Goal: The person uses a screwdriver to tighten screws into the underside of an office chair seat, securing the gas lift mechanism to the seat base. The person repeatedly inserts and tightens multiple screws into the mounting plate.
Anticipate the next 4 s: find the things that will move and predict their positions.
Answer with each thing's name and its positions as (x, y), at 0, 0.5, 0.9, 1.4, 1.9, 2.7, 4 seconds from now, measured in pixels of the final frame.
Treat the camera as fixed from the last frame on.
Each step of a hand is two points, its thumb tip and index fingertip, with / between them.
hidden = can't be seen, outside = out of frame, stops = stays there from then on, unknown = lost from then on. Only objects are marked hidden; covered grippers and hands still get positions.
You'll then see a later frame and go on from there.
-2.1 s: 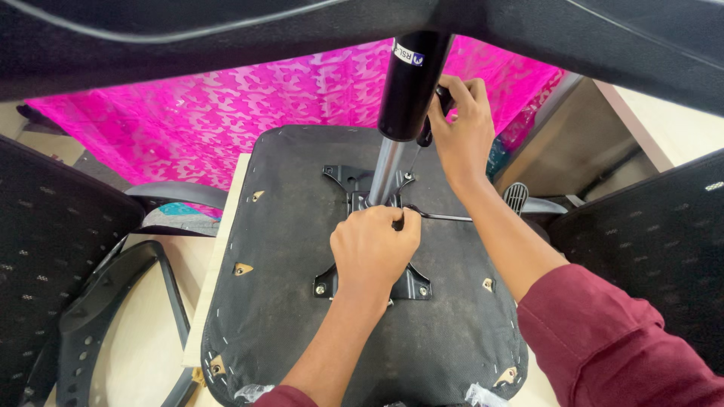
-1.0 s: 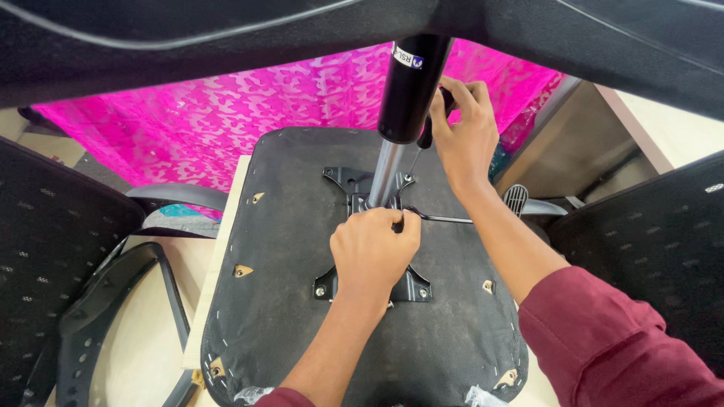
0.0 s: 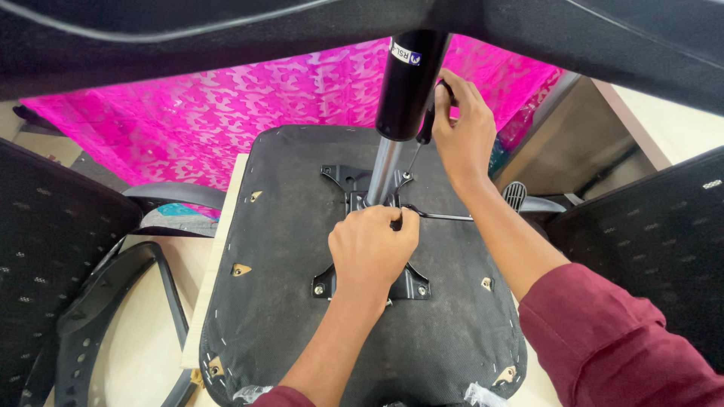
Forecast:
black-handled screwdriver: (427, 127) (430, 125) (429, 124) (424, 127) (427, 123) (447, 128) (343, 211)
left hand: (403, 210)/(401, 227) (404, 209)/(400, 225) (402, 209)/(399, 224) (405, 208)/(401, 222) (402, 210)/(400, 228) (404, 206)/(398, 223) (361, 321)/(352, 303)
right hand: (439, 85)/(442, 69) (443, 88)/(447, 71) (432, 90)/(444, 77) (433, 90)/(442, 67) (433, 90)/(446, 74) (430, 109)/(446, 111) (313, 214)/(340, 206)

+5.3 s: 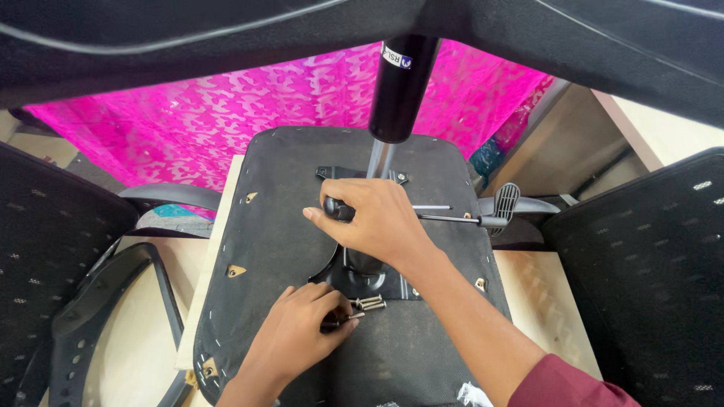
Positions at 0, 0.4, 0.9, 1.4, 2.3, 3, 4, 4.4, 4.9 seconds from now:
silver screw: (356, 315) (353, 302) (294, 180) (318, 170) stops
left hand: (353, 324)/(341, 316) (345, 310)/(342, 302) (288, 178)/(281, 167) (315, 165)/(313, 160) (329, 166)/(320, 155) (329, 166)/(318, 165) (325, 171)/(328, 165) (327, 169)/(319, 166) (326, 168)/(316, 166)

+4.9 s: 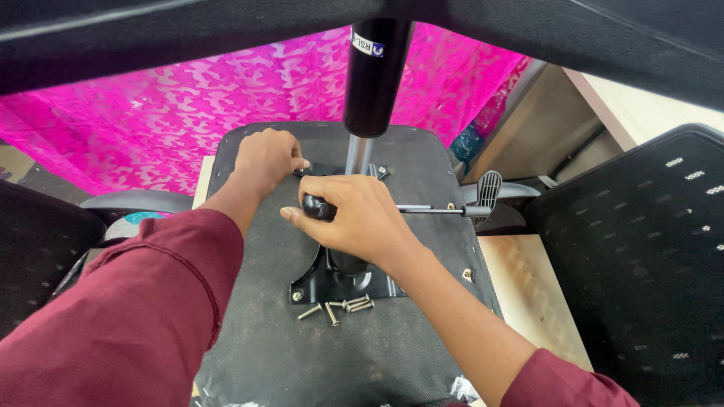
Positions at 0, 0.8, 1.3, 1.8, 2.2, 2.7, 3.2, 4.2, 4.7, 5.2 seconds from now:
black-handled screwdriver: (320, 209) (320, 210) (320, 208) (315, 196) (306, 188) (271, 193) (232, 168) (256, 113) (271, 104) (291, 90)
left hand: (305, 166)/(295, 164) (296, 168)/(309, 166) (303, 167)/(317, 158) (279, 175)/(308, 168) (313, 187)/(317, 180) (183, 188)/(210, 176) (177, 149)/(171, 149) (271, 98)/(239, 88) (289, 94)/(255, 66) (302, 59)/(284, 37)
right hand: (288, 214)/(320, 210) (287, 216)/(319, 207) (288, 214)/(320, 206) (312, 215)/(307, 161) (314, 207)/(291, 144) (297, 200)/(294, 177) (296, 213)/(305, 191) (293, 219)/(331, 228) stops

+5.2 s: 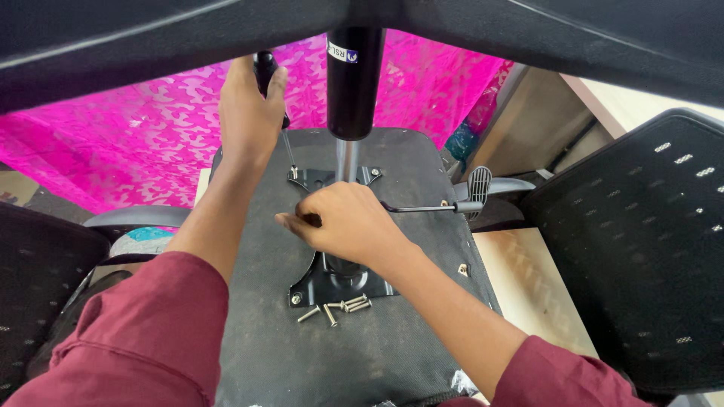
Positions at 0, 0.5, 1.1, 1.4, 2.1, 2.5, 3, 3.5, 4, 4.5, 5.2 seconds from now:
black-handled screwdriver: (275, 99) (290, 111) (287, 114) (288, 113) (288, 113) (292, 115) (294, 115) (288, 119) (292, 120) (289, 117) (285, 118)
left hand: (283, 70)/(264, 49) (300, 73)/(284, 55) (283, 61)/(276, 56) (293, 64)/(282, 53) (295, 56)/(281, 52) (299, 65)/(283, 62) (304, 65)/(292, 56) (288, 58)/(279, 52) (292, 61)/(284, 64) (297, 67)/(283, 62) (291, 63)/(276, 58)
right hand: (279, 220)/(316, 228) (280, 219)/(310, 227) (286, 220)/(317, 232) (311, 217)/(317, 244) (341, 218)/(327, 240) stops

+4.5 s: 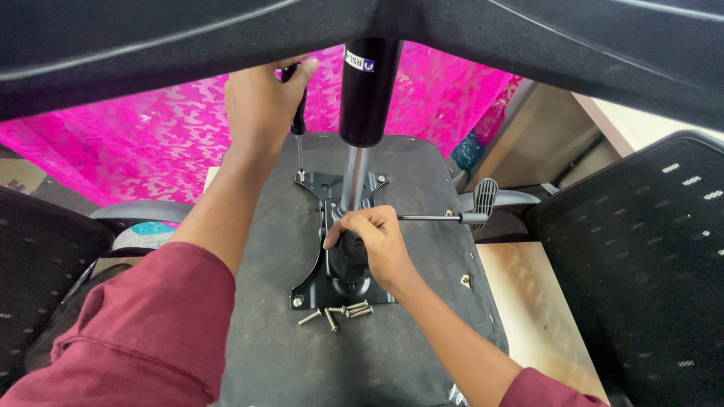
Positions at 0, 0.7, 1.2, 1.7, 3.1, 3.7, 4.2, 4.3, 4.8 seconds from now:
black-handled screwdriver: (299, 119) (294, 120) (299, 120) (297, 123) (297, 126) (287, 103) (291, 96) (285, 100) (284, 101)
left hand: (309, 70)/(295, 64) (303, 66)/(289, 60) (304, 63)/(297, 53) (291, 57)/(286, 57) (297, 76)/(291, 62) (296, 72)/(297, 53) (308, 84)/(300, 73) (297, 78)/(297, 65) (291, 75)/(295, 60)

